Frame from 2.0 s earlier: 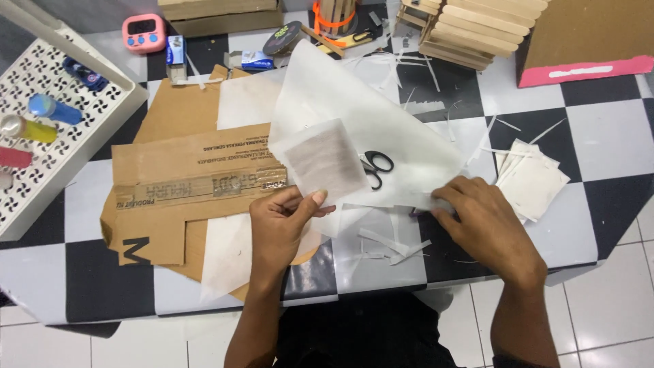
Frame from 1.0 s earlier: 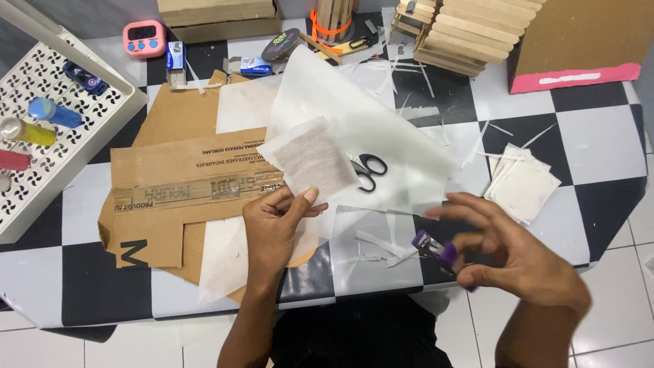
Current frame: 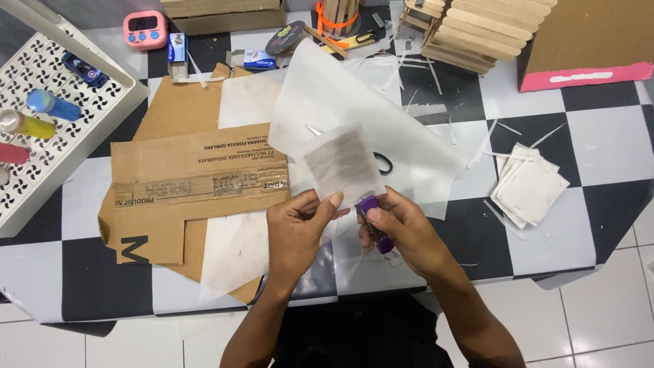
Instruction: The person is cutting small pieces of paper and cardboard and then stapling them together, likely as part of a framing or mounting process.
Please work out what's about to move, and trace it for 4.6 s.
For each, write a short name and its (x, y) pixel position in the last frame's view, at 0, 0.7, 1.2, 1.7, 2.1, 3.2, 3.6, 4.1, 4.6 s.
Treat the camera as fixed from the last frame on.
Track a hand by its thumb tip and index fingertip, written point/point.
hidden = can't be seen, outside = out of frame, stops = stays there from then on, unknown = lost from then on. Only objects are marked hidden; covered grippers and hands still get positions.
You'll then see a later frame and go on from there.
small square of white paper layered over cardboard: (344, 166) (352, 170) (357, 173) (347, 192) (343, 213) (325, 164) (331, 166) (344, 171) (349, 171)
purple stapler: (374, 223) (380, 225) (382, 224) (436, 178) (401, 190) (368, 223) (369, 221) (373, 217) (376, 215)
left hand: (344, 195)/(345, 197) (350, 196)/(351, 211) (352, 201)/(353, 200) (321, 207)/(324, 203) (323, 207)/(325, 207) (336, 195)/(327, 184) (337, 198)/(331, 190) (349, 199)/(345, 192) (353, 199)/(350, 194)
right hand: (370, 210)/(355, 202) (368, 211)/(361, 206) (371, 207)/(367, 209) (412, 176)/(414, 151) (372, 206)/(381, 184) (358, 221)/(346, 201) (361, 211)/(349, 192) (357, 202)/(354, 204) (360, 200)/(359, 203)

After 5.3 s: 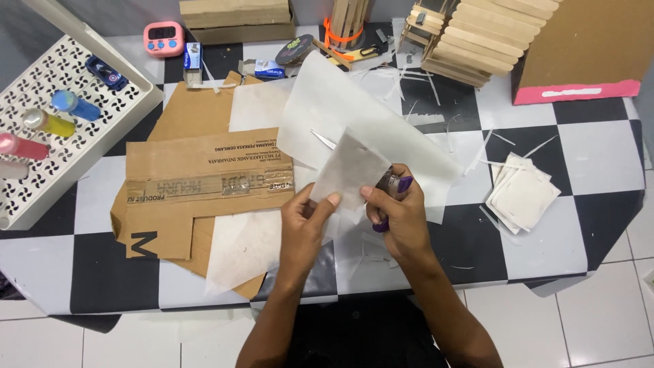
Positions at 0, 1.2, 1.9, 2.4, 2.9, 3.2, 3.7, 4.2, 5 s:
small square of white paper layered over cardboard: (349, 174) (335, 158) (340, 164) (345, 168) (347, 172) (352, 173) (319, 188) (334, 187) (339, 139)
purple stapler: (389, 196) (358, 211) (357, 215) (363, 214) (364, 219) (367, 219) (404, 189) (375, 186) (363, 203)
left hand: (345, 197)/(344, 194) (341, 185)/(337, 195) (346, 186)/(342, 195) (344, 187)/(344, 204) (344, 191)/(347, 206) (349, 190)/(352, 207) (320, 188)/(312, 187) (329, 185)/(325, 178) (352, 164)/(347, 178)
right hand: (362, 188)/(376, 173) (355, 196)/(344, 195) (354, 191)/(347, 200) (355, 192)/(351, 201) (354, 198)/(351, 200) (358, 197)/(354, 197) (386, 178)/(392, 161) (347, 194)/(361, 177) (360, 180)/(347, 173)

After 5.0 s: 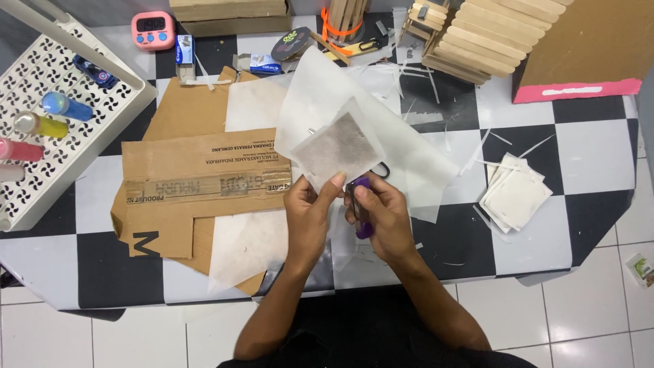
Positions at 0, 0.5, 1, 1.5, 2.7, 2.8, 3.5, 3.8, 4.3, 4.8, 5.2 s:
small square of white paper layered over cardboard: (338, 149) (328, 155) (317, 158) (319, 158) (316, 167) (314, 168) (304, 165) stops
purple stapler: (361, 208) (361, 210) (358, 214) (365, 218) (358, 211) (359, 213) (343, 198) (345, 193) (351, 195) (344, 194) (355, 200)
left hand: (350, 175)/(346, 187) (333, 182)/(332, 194) (322, 184)/(323, 196) (322, 184)/(321, 198) (317, 179)/(296, 159) (316, 179)/(290, 157) (342, 188)/(342, 173) (345, 190)/(344, 181) (334, 181)/(337, 175) (285, 209)/(300, 221) (312, 232)/(312, 255)
right hand: (358, 186)/(345, 177) (367, 185)/(344, 189) (364, 186)/(338, 193) (369, 186)/(335, 198) (361, 183)/(336, 188) (364, 184)/(338, 188) (348, 187)/(341, 176) (336, 205)/(342, 182) (357, 194)/(363, 181) (379, 179)/(389, 157) (394, 172)/(398, 149)

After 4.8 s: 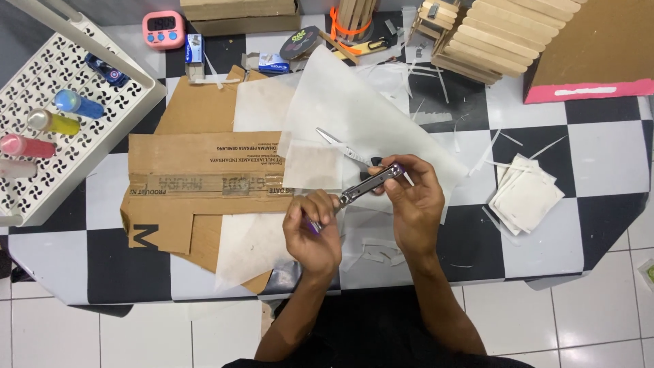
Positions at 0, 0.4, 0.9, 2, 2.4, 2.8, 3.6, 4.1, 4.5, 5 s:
purple stapler: (353, 194) (364, 200) (362, 214) (350, 216) (352, 217) (354, 224) (378, 191) (369, 213) (369, 212) (384, 208)
left hand: (294, 208)/(308, 221) (320, 232)/(320, 255) (342, 185)/(367, 189) (344, 180)/(363, 209) (346, 177)/(369, 204) (355, 189)/(376, 208) (359, 210)/(351, 181) (357, 207)/(353, 187) (354, 203)/(358, 186) (389, 219)/(373, 181)
right hand: (388, 179)/(399, 158) (404, 173)/(407, 149) (391, 177)/(393, 150) (358, 187)/(360, 173) (355, 189)/(363, 172) (359, 203)/(361, 165) (383, 195)/(398, 156) (385, 207)/(387, 165) (380, 201)/(381, 170) (377, 197)/(368, 182)

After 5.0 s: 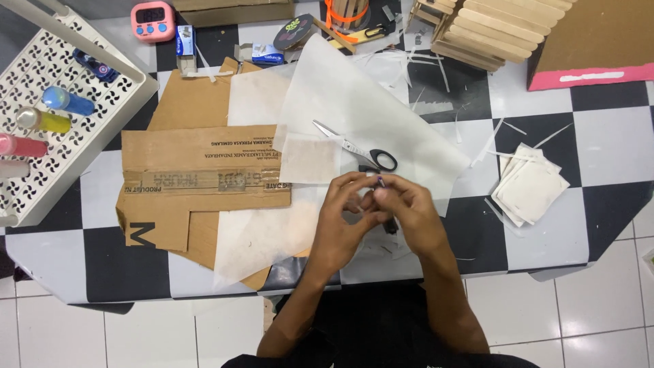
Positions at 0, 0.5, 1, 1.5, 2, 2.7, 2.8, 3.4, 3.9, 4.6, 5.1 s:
small square of white paper layered over cardboard: (310, 159) (310, 159) (310, 159) (310, 159) (310, 159) (318, 170) (308, 170) (316, 172) (310, 172) (300, 164) (300, 164)
purple stapler: (384, 202) (430, 194) (436, 198) (431, 173) (427, 184) (423, 176) (424, 175) (416, 179) (411, 185) (371, 187) (348, 195)
left hand: (390, 214)/(373, 175) (320, 189)/(314, 173) (319, 189)/(314, 174) (305, 186)/(300, 172) (295, 170)/(270, 157) (301, 184)/(288, 180) (292, 184)/(279, 180) (296, 182)/(284, 179) (292, 179)/(283, 177) (365, 175)/(369, 161) (330, 166)/(346, 167)
right hand: (377, 191)/(368, 175) (423, 166)/(411, 172) (446, 167)/(411, 169) (425, 172)/(420, 165) (415, 186)/(421, 158) (411, 176)/(419, 159) (414, 171)/(420, 160) (403, 182)/(410, 163) (399, 186)/(403, 168) (382, 178)/(376, 165) (375, 199)/(377, 193)

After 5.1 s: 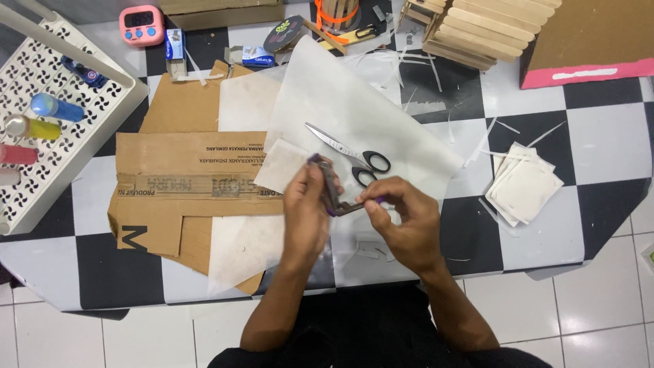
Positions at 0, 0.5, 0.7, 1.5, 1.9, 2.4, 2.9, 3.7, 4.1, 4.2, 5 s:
purple stapler: (338, 197) (333, 209) (336, 210) (352, 221) (355, 223) (346, 219) (324, 196) (357, 206) stops
left hand: (320, 169)/(336, 169) (302, 165)/(320, 158) (310, 166)/(329, 159) (349, 182)/(368, 178) (358, 186)/(375, 182) (335, 175)/(351, 175) (264, 175)/(282, 161) (307, 186)/(342, 171) (356, 204)/(378, 182) (356, 204)/(378, 183) (358, 185)/(373, 189)
right hand: (364, 201)/(367, 196) (360, 261)/(369, 265) (353, 263)/(356, 255) (350, 214)/(351, 185) (348, 216)/(361, 198) (346, 210)/(367, 197) (360, 218)/(378, 206) (394, 171)/(402, 151) (392, 161)/(396, 143) (393, 158)/(397, 141) (392, 168)/(389, 154)

